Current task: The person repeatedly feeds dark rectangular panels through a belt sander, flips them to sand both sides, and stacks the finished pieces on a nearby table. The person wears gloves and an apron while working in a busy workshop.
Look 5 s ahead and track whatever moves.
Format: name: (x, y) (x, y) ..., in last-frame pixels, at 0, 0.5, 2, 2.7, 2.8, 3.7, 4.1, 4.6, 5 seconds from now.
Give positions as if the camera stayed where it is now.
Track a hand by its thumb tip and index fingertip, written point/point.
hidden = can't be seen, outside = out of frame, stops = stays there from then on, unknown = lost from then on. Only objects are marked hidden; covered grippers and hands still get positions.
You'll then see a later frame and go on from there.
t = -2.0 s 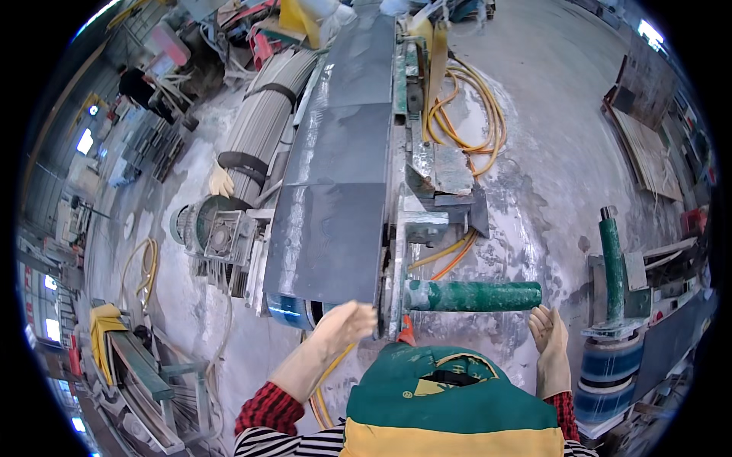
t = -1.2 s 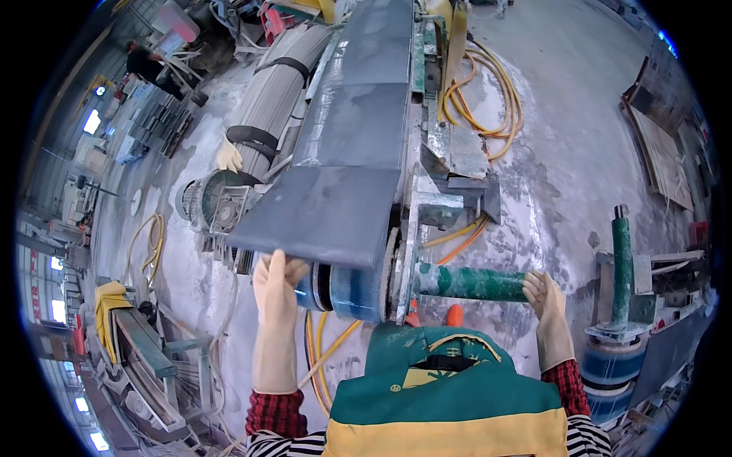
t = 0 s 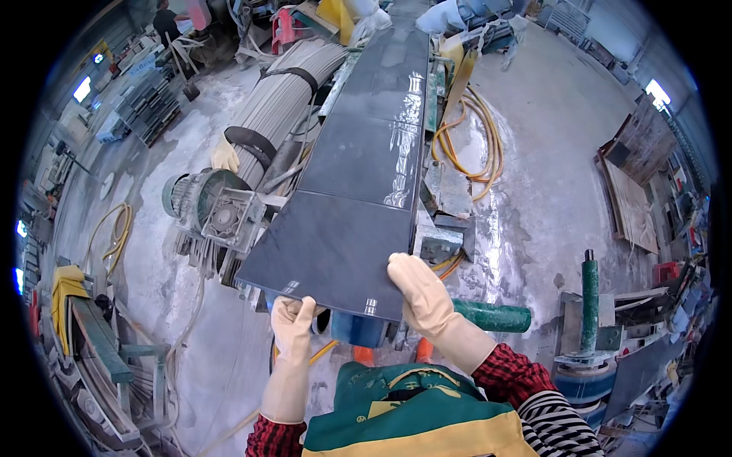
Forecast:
dark square stone tile: (337, 250) (323, 258) (302, 275) (424, 312) (480, 328) (601, 418) (607, 399) (619, 387) (615, 388)
left hand: (310, 299)/(301, 296) (307, 298)/(312, 285) (322, 315)/(329, 307) (370, 343)/(382, 324) (415, 344)/(428, 325) (579, 391)/(582, 385) (587, 374)/(588, 367) (598, 370)/(597, 365) (598, 369)/(596, 364)
right hand: (411, 287)/(397, 265) (417, 235)/(403, 222) (424, 275)/(437, 249) (477, 333)/(462, 324) (497, 356)/(492, 342) (570, 423)/(568, 413) (571, 405)/(568, 399) (580, 397)/(577, 394) (570, 397)/(569, 396)

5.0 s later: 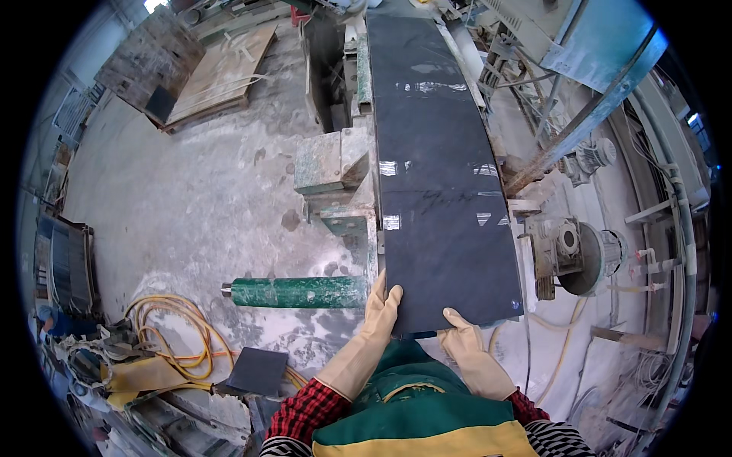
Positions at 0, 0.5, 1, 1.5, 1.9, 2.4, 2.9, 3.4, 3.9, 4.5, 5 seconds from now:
left hand: (402, 287)/(395, 267) (401, 282)/(395, 264) (353, 305)/(343, 288) outside outside outside outside outside outside outside outside
right hand: (446, 315)/(444, 304) (445, 314)/(442, 311) (452, 306)/(443, 330) (404, 355)/(394, 367) (410, 374)/(404, 374) (357, 416)/(359, 409) (339, 435)/(344, 428) (347, 425)/(351, 419) (334, 439)/(338, 434) outside outside

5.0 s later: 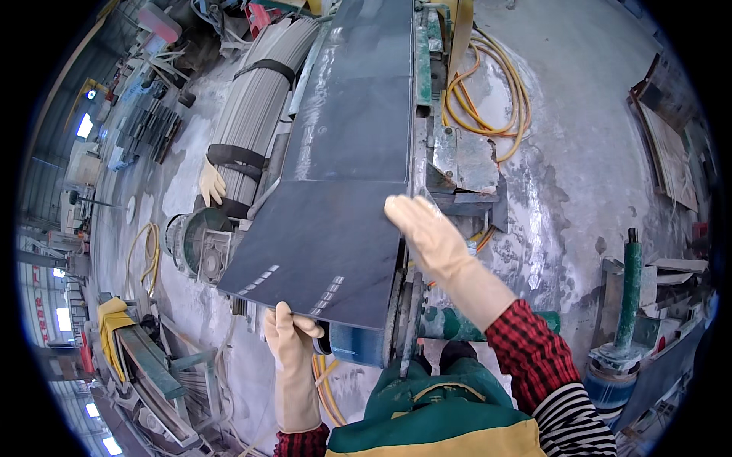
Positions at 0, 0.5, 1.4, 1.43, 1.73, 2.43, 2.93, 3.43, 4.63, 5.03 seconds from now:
dark square stone tile: (326, 247) (318, 261) (235, 346) (232, 349) (217, 353) (250, 340) (259, 330) (328, 352) (624, 445) (634, 423)
left hand: (277, 306)/(301, 318) (288, 304)/(306, 283) (315, 357)/(301, 336) (314, 358)/(301, 335) (313, 358)/(298, 336) (314, 363)/(302, 347) (300, 363)/(286, 342) (360, 392)/(344, 369) (611, 406)/(610, 406) (625, 380)/(617, 380)
right hand: (413, 230)/(393, 208) (416, 215)/(400, 196) (286, 344)/(258, 333) (273, 349)/(244, 337) (225, 363)/(196, 350) (333, 212)/(313, 190) (381, 331)/(379, 320) (424, 290)/(407, 296) (562, 445)/(565, 437) (566, 430)/(568, 425)

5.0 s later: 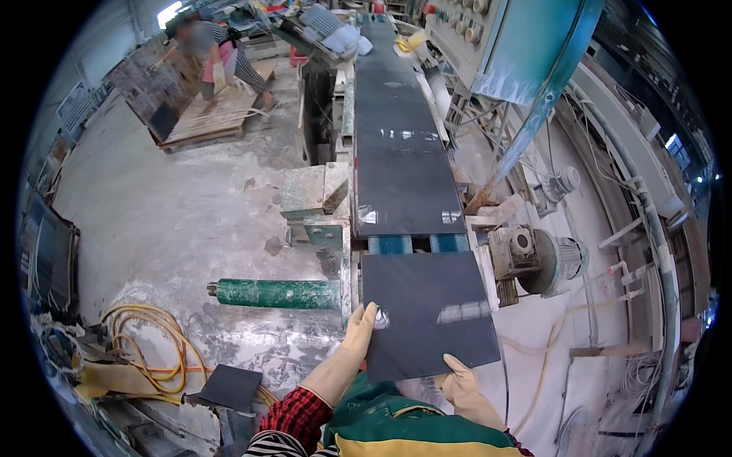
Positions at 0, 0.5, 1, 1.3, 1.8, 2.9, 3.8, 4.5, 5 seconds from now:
dark square stone tile: (428, 313) (412, 280) (414, 268) (415, 261) (409, 275) (405, 315) stops
left hand: (373, 304)/(379, 305) (371, 285)/(367, 290) (371, 278)/(359, 286) (370, 274)/(353, 283) (356, 282)/(348, 286) outside outside outside outside
right hand: (444, 361)/(440, 353) (443, 343)/(440, 332) (432, 346)/(431, 339) (434, 334)/(431, 329) (431, 330)/(431, 318) (412, 322)/(395, 329) (392, 349)/(377, 354) (307, 354)/(300, 359) (346, 353)/(332, 358)

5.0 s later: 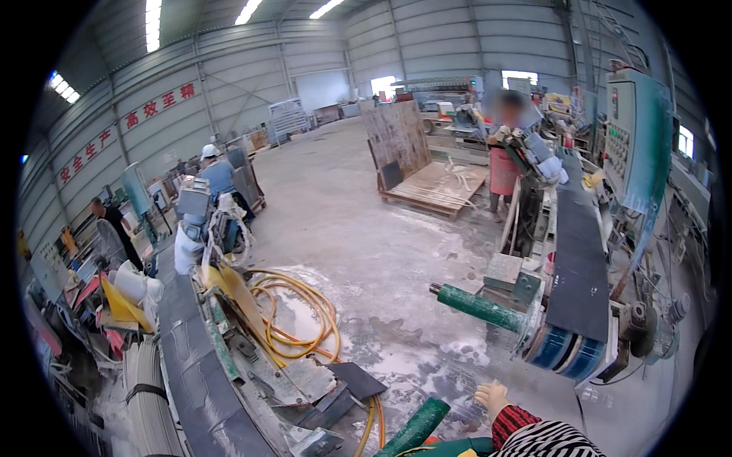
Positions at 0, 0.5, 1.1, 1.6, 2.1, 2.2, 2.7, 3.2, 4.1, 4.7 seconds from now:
right hand: (496, 381)/(480, 384) (473, 370)/(458, 376) (485, 362)/(469, 369) (480, 369)/(466, 377) (468, 370)/(461, 377) (468, 370)/(460, 376) (466, 368)/(459, 374) (464, 371)/(457, 378) (474, 366)/(465, 372) (473, 365)/(465, 370)

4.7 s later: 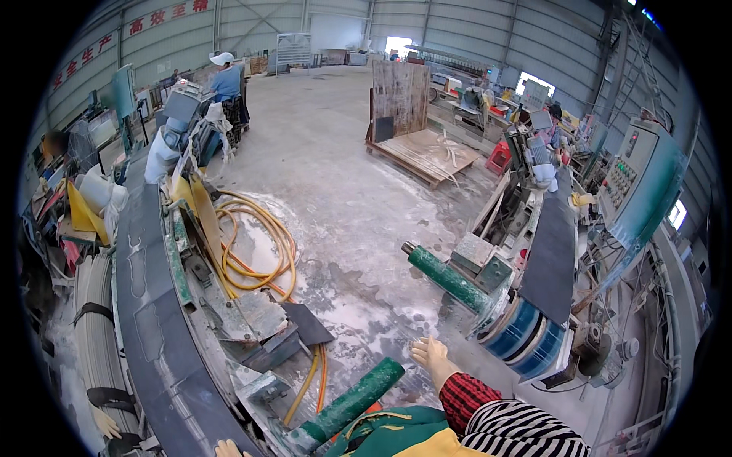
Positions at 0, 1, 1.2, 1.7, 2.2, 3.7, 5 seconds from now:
dark square stone tile: (192, 417) (192, 417) (163, 453) (157, 429) (170, 418) hidden (540, 319)
left hand: (242, 453)/(228, 442) outside outside outside outside outside (494, 333)/(500, 328)
right hand: (431, 335)/(421, 338) (435, 319)/(425, 325) (430, 314)/(419, 319) (421, 314)/(410, 320) (413, 317)/(400, 323) (267, 418)/(266, 431) (524, 375)/(512, 370)

